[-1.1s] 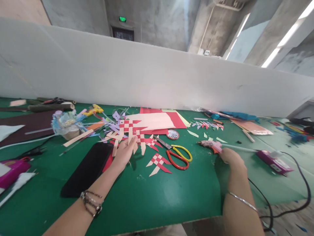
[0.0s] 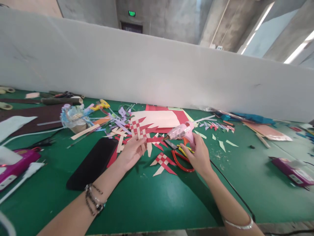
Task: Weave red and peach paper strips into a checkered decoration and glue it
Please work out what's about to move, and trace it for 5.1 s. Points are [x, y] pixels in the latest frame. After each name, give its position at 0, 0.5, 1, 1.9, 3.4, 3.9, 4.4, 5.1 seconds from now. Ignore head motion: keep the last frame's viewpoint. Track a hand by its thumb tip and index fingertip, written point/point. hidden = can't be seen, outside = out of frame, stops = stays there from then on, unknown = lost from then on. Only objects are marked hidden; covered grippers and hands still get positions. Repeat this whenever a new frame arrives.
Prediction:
long red and peach woven paper decoration: [138, 129] [131, 132] [135, 131] [134, 132] [132, 131] [130, 131] [130, 131] [133, 132]

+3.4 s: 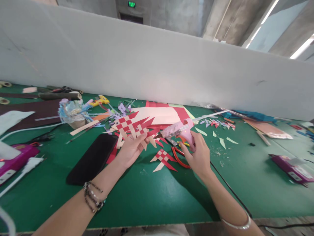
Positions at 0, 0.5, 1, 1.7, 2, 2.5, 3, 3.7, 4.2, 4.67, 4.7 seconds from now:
pink hot glue gun: [181, 129] [180, 129] [180, 129] [181, 129] [182, 129] [183, 128] [185, 127] [190, 128] [193, 131] stops
long red and peach woven paper decoration: [131, 127] [130, 127] [130, 127] [132, 128] [133, 128] [133, 128] [133, 129] [136, 132] stops
right hand: [182, 143]/[187, 134] [182, 143]/[187, 134] [182, 143]/[186, 134] [182, 142]/[188, 133] [183, 142]/[188, 134] [184, 141]/[189, 134] [185, 140]/[191, 134] [187, 140]/[196, 135] [185, 142]/[196, 141] stops

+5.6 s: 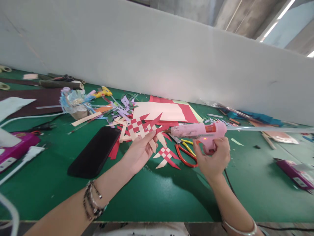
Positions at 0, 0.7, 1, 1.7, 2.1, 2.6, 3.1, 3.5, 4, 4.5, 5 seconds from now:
pink hot glue gun: [203, 130] [208, 130] [208, 130] [209, 130] [208, 130] [204, 133] [203, 132] [204, 133] [204, 133] [207, 132] [211, 131]
long red and peach woven paper decoration: [141, 128] [141, 128] [140, 127] [140, 128] [140, 128] [142, 128] [141, 127] [141, 126] [138, 123] [142, 125] [140, 125]
right hand: [194, 141]/[208, 141] [198, 140]/[211, 143] [198, 140]/[211, 144] [198, 140]/[211, 143] [198, 140]/[210, 146] [195, 142]/[207, 146] [196, 142]/[208, 147] [197, 143]/[209, 148] [197, 143]/[210, 147] [198, 142]/[211, 146] [201, 140]/[215, 145]

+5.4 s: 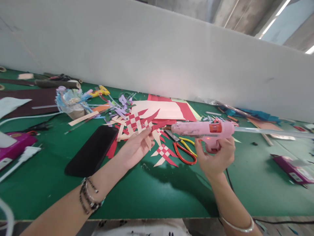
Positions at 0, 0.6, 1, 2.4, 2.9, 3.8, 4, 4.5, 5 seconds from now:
pink hot glue gun: [207, 129] [226, 119] hidden [228, 145] stops
long red and peach woven paper decoration: [138, 124] [131, 120] [123, 115] hidden [128, 119] [133, 125] [132, 122] [133, 123] [135, 124]
small red and peach woven paper fish: [163, 151] [163, 151] [163, 151] [181, 125] [165, 137] [154, 140] [161, 136] stops
left hand: [152, 127]/[150, 135] [149, 124]/[146, 128] [143, 118]/[140, 122] unknown
right hand: [196, 139]/[210, 142] [216, 130]/[230, 125] unknown

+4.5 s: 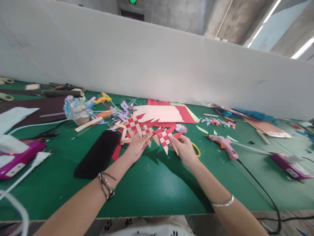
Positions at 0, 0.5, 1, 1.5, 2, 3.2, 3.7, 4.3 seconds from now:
long red and peach woven paper decoration: [137, 127] [138, 127] [139, 127] [138, 129] [139, 130] [137, 131] [135, 148] [132, 159]
small red and peach woven paper fish: [163, 138] [163, 137] [164, 138] [164, 138] [164, 138] [163, 138] [161, 151] [160, 158]
left hand: [153, 132]/[152, 132] [154, 133]/[153, 133] [155, 134]/[157, 132] [156, 134]/[157, 131] [157, 134]/[156, 135] [155, 134]/[156, 135] [150, 152]/[151, 157] [147, 178]/[150, 162]
right hand: [170, 136]/[170, 142] [169, 137]/[169, 141] [166, 139]/[169, 143] [166, 139]/[168, 143] [167, 138]/[169, 141] [166, 139]/[167, 139] [161, 151]/[163, 149] [162, 157]/[164, 161]

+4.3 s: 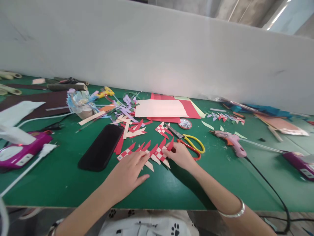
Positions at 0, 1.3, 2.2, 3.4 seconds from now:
right hand: [164, 151]/[165, 156] [163, 152]/[165, 158] [164, 159]/[157, 157] unknown

